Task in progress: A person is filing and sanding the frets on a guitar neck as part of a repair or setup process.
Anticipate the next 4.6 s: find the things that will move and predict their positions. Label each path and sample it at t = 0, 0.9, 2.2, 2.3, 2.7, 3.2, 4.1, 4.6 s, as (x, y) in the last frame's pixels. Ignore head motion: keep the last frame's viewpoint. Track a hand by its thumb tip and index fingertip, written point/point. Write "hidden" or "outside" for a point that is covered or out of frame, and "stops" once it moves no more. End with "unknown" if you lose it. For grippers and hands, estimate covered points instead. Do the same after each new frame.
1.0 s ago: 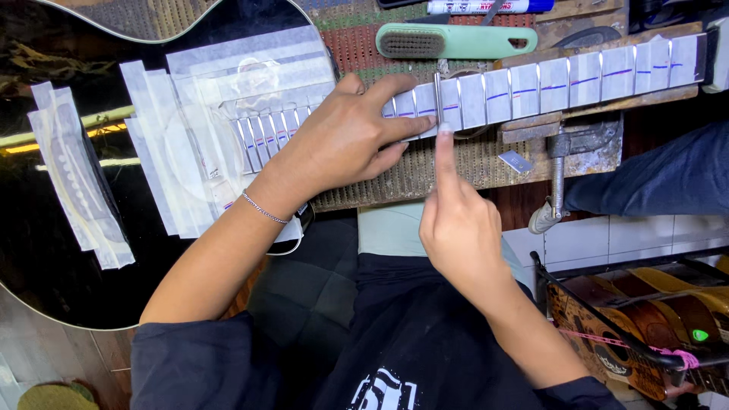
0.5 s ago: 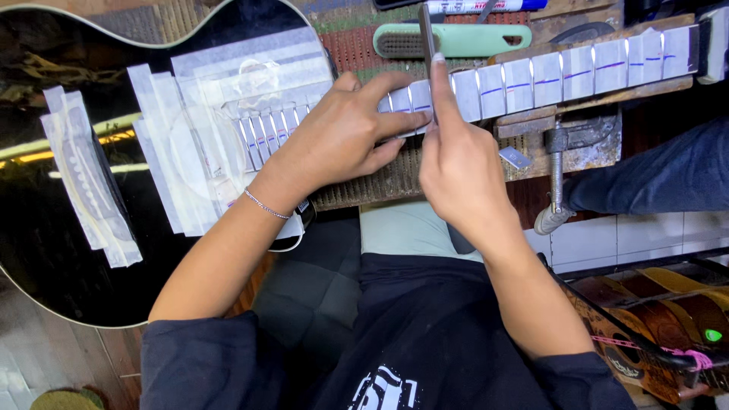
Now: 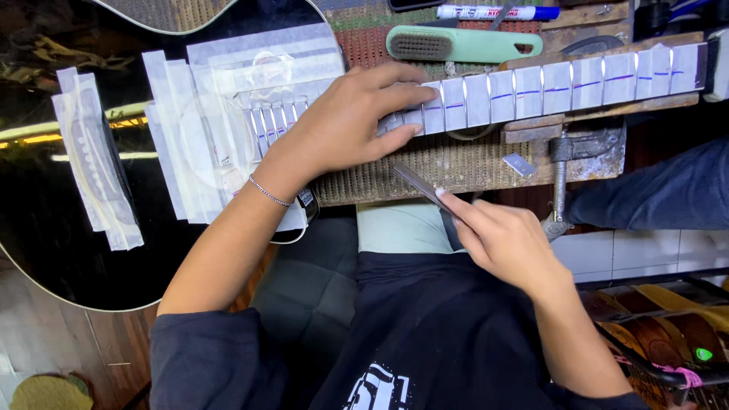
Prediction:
metal fret file with red handle: (431, 191) (426, 154) (459, 162) stops
small flat metal fret rocker: hidden (399, 169) (446, 87) (445, 87) (444, 96) (444, 98) stops
left hand: (416, 128)/(436, 98) (350, 96)/(388, 121) (416, 94)/(425, 88) (415, 94)/(421, 86) (418, 102)/(424, 100) (420, 103)/(423, 110) (419, 110)/(422, 113) (417, 110)/(422, 112)
right hand: (463, 224)/(444, 194) (442, 182)/(435, 167) (474, 85)/(474, 77) (474, 85)/(475, 79) (475, 93)/(473, 94) (472, 93)/(473, 100) (475, 97)/(477, 106) (473, 99)/(478, 104)

